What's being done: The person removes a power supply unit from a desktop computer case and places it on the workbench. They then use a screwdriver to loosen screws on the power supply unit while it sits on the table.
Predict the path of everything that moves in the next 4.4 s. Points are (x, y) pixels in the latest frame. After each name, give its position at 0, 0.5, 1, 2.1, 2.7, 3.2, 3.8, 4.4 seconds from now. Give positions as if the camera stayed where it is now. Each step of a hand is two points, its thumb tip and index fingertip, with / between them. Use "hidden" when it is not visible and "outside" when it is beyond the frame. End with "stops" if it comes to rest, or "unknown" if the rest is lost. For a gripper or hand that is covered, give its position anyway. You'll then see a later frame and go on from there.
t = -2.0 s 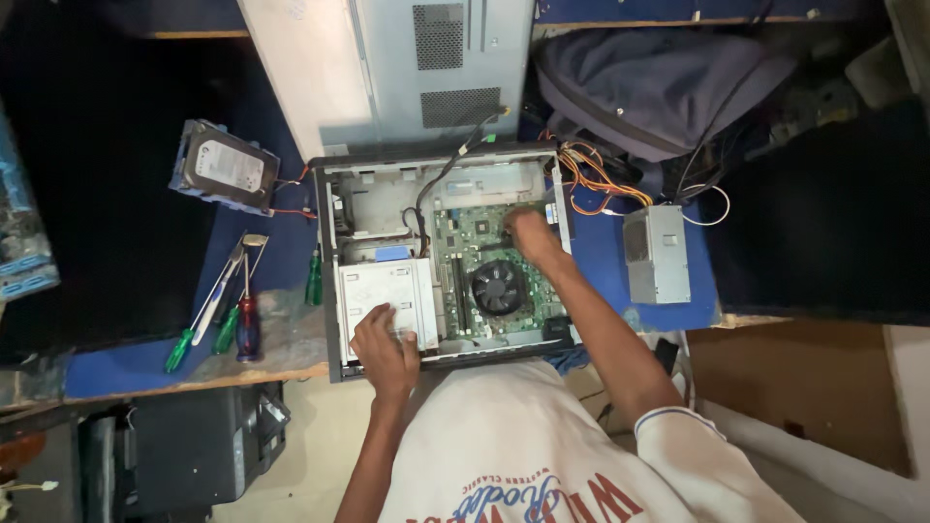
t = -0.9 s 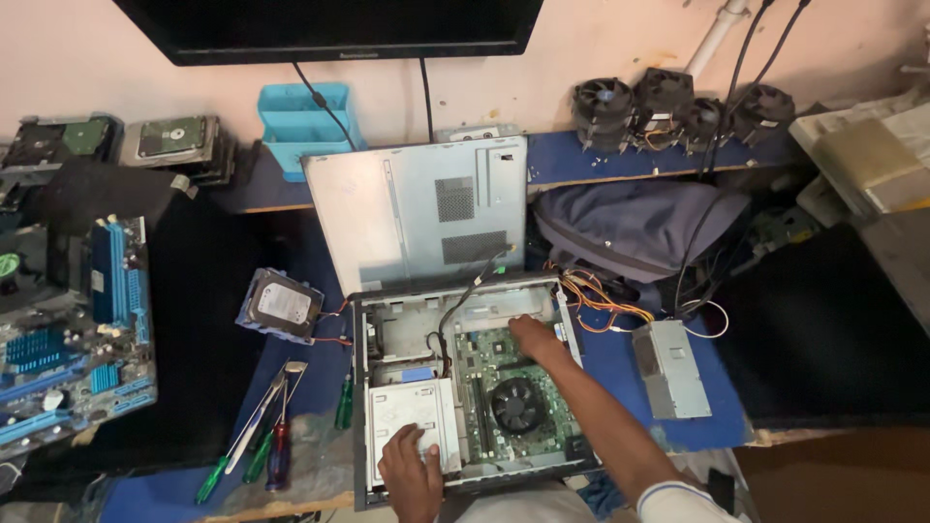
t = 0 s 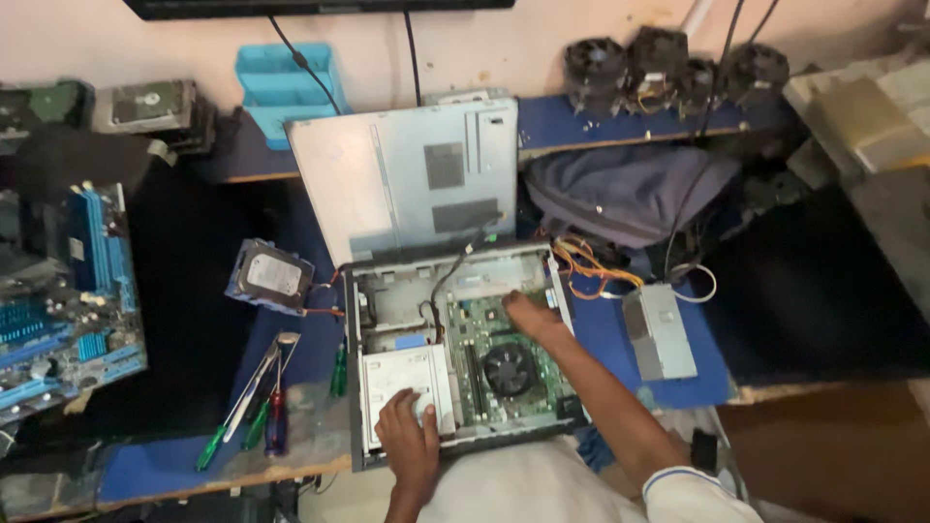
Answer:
left hand: (430, 409)/(416, 395) (441, 419)/(427, 402) (439, 424)/(426, 408) (444, 416)/(429, 402) (438, 415)/(424, 402) (438, 415)/(422, 404) (438, 414)/(424, 403) (439, 414)/(433, 410)
right hand: (511, 313)/(499, 303) (556, 365)/(574, 334) (568, 356)/(580, 341) (573, 359)/(586, 343) (575, 359)/(585, 343) (578, 360)/(588, 342) (579, 363)/(590, 343) (662, 332)/(722, 311)

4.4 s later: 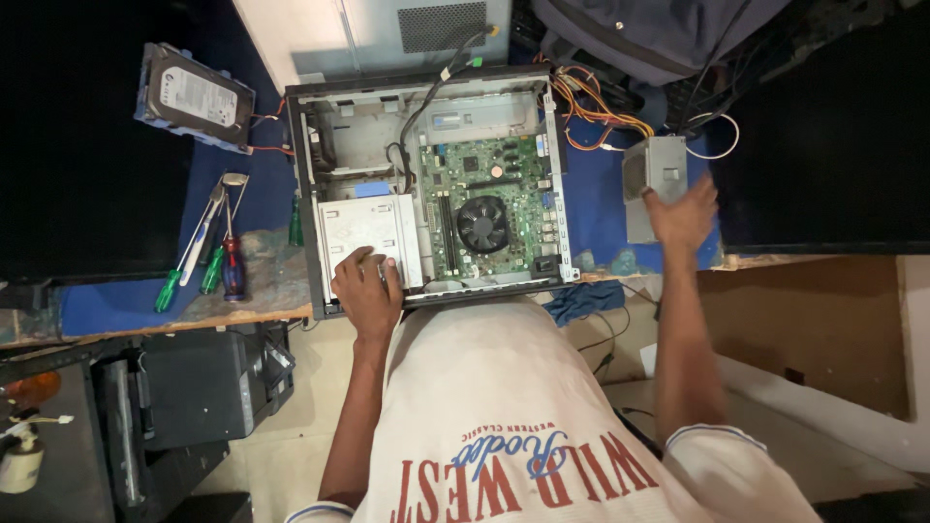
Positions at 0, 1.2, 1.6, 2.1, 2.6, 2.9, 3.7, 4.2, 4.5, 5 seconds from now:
silver power supply unit with cables: (655, 186) (754, 153) (756, 118) (669, 141) (439, 199) (322, 237) (189, 314) (241, 318) (259, 303) (283, 285)
open desktop computer case: (430, 192) (430, 192) (430, 192) (430, 192) (430, 192) (438, 191) (629, 216) (643, 232) (643, 232) (649, 223)
left hand: (389, 262)/(383, 258) (394, 264)/(385, 257) (393, 266)/(385, 259) (522, 236)/(500, 164) (437, 256)/(425, 212) (339, 290)/(320, 254) (217, 351)/(211, 311) (260, 354)/(244, 321) (277, 335)/(270, 305) (294, 324)/(278, 297)
right hand: (644, 189)/(716, 167) (756, 191)/(769, 166) (792, 166)/(758, 124) (697, 189)/(685, 139) (562, 183)/(541, 156) (554, 210)/(578, 168) (736, 261)/(753, 232) (577, 284)/(609, 254) (675, 313)/(737, 333) (694, 331)/(702, 328)

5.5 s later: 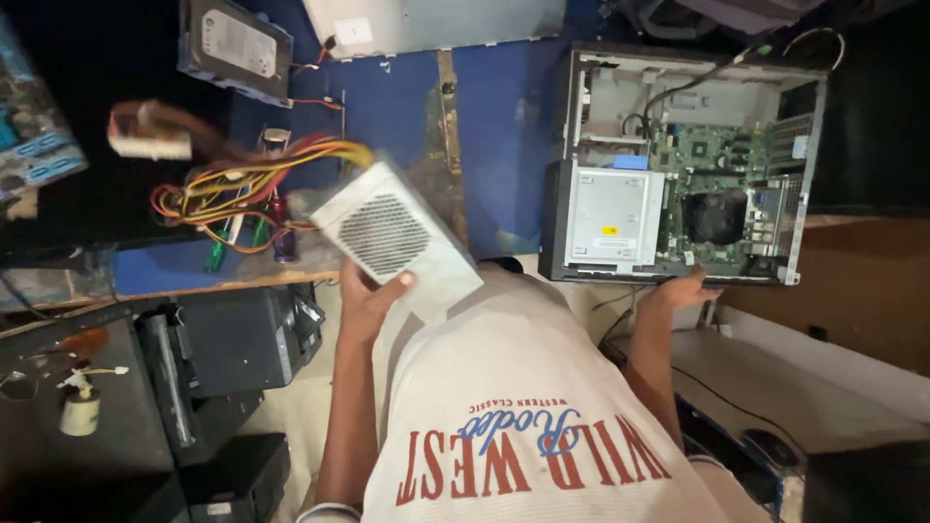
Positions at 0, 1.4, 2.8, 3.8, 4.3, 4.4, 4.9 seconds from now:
silver power supply unit with cables: (395, 240) (485, 159) (465, 186) (454, 185) stops
green-handled screwdriver: (342, 169) (342, 169) (342, 169) (347, 166) (359, 187) (371, 175) (401, 124)
left hand: (406, 275)/(379, 232) (450, 142)/(475, 168) (471, 213)/(459, 186) (362, 198)/(339, 186) (373, 191)/(355, 178) (383, 182)/(367, 166) (413, 130)/(398, 106)
right hand: (703, 264)/(725, 275) (698, 265)/(724, 284) (458, 254)/(496, 186) (459, 251)/(480, 177) stops

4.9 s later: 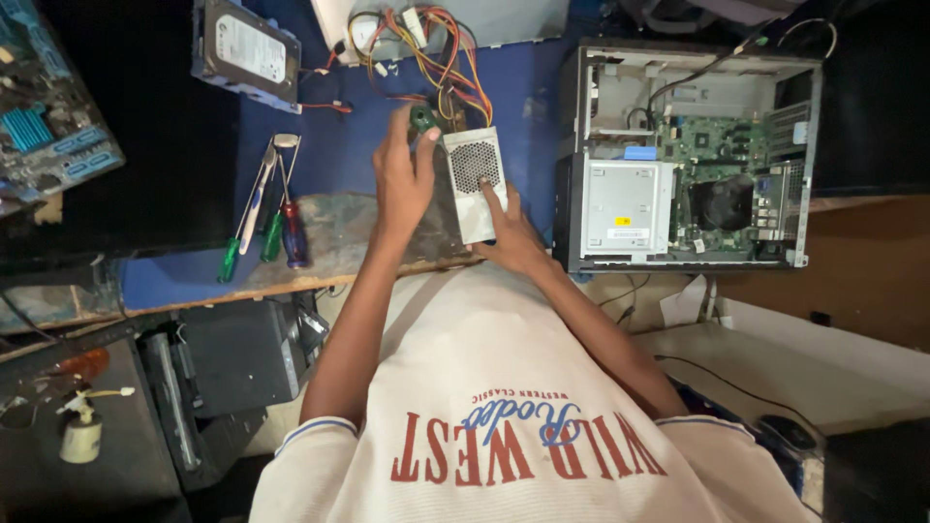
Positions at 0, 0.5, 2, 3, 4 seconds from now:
green-handled screwdriver: (423, 122) (426, 111) (440, 101) hidden hidden
left hand: (433, 129)/(417, 105) (434, 119)/(421, 96) (448, 118)/(435, 90) (442, 140)/(436, 121) (445, 141)/(436, 132)
right hand: (472, 249)/(487, 180) (466, 246)/(481, 175) (466, 245)/(479, 174) (412, 112)/(431, 98) (426, 130)/(431, 113)

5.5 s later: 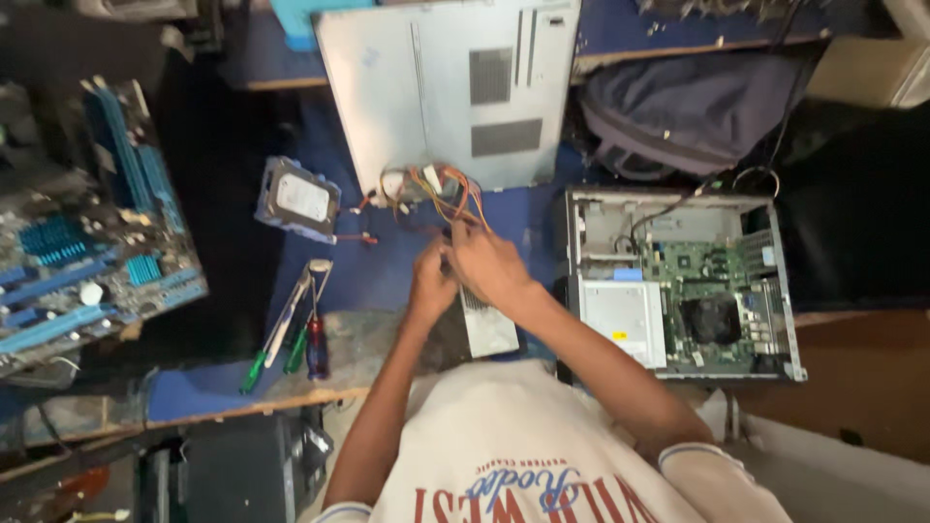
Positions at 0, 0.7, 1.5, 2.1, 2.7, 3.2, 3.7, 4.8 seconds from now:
right hand: (445, 252)/(461, 229) (450, 267)/(450, 247) (440, 257)/(453, 241) stops

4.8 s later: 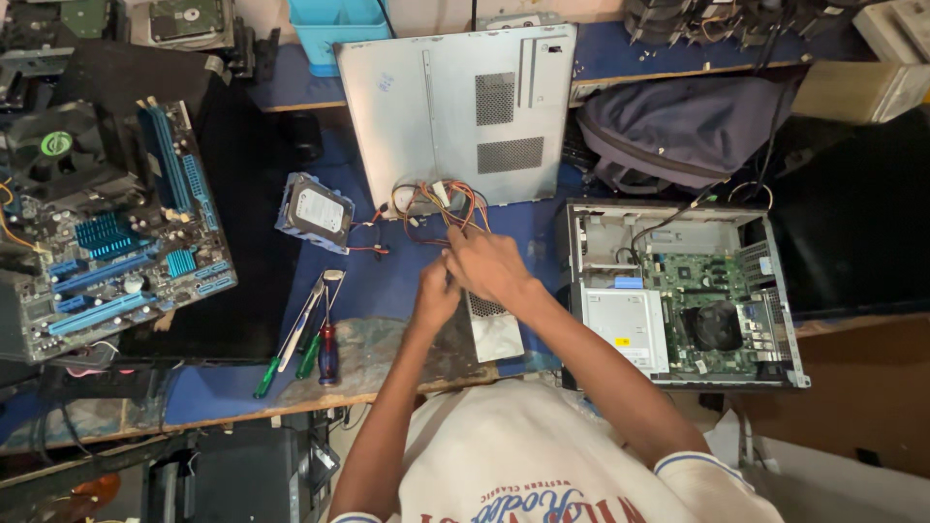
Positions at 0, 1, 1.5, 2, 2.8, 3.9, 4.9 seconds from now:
right hand: (448, 254)/(460, 243) (446, 253)/(460, 244) (447, 254)/(460, 243) (450, 259)/(466, 250) (469, 267)/(466, 252) (460, 270)/(469, 254) (462, 272)/(464, 249)

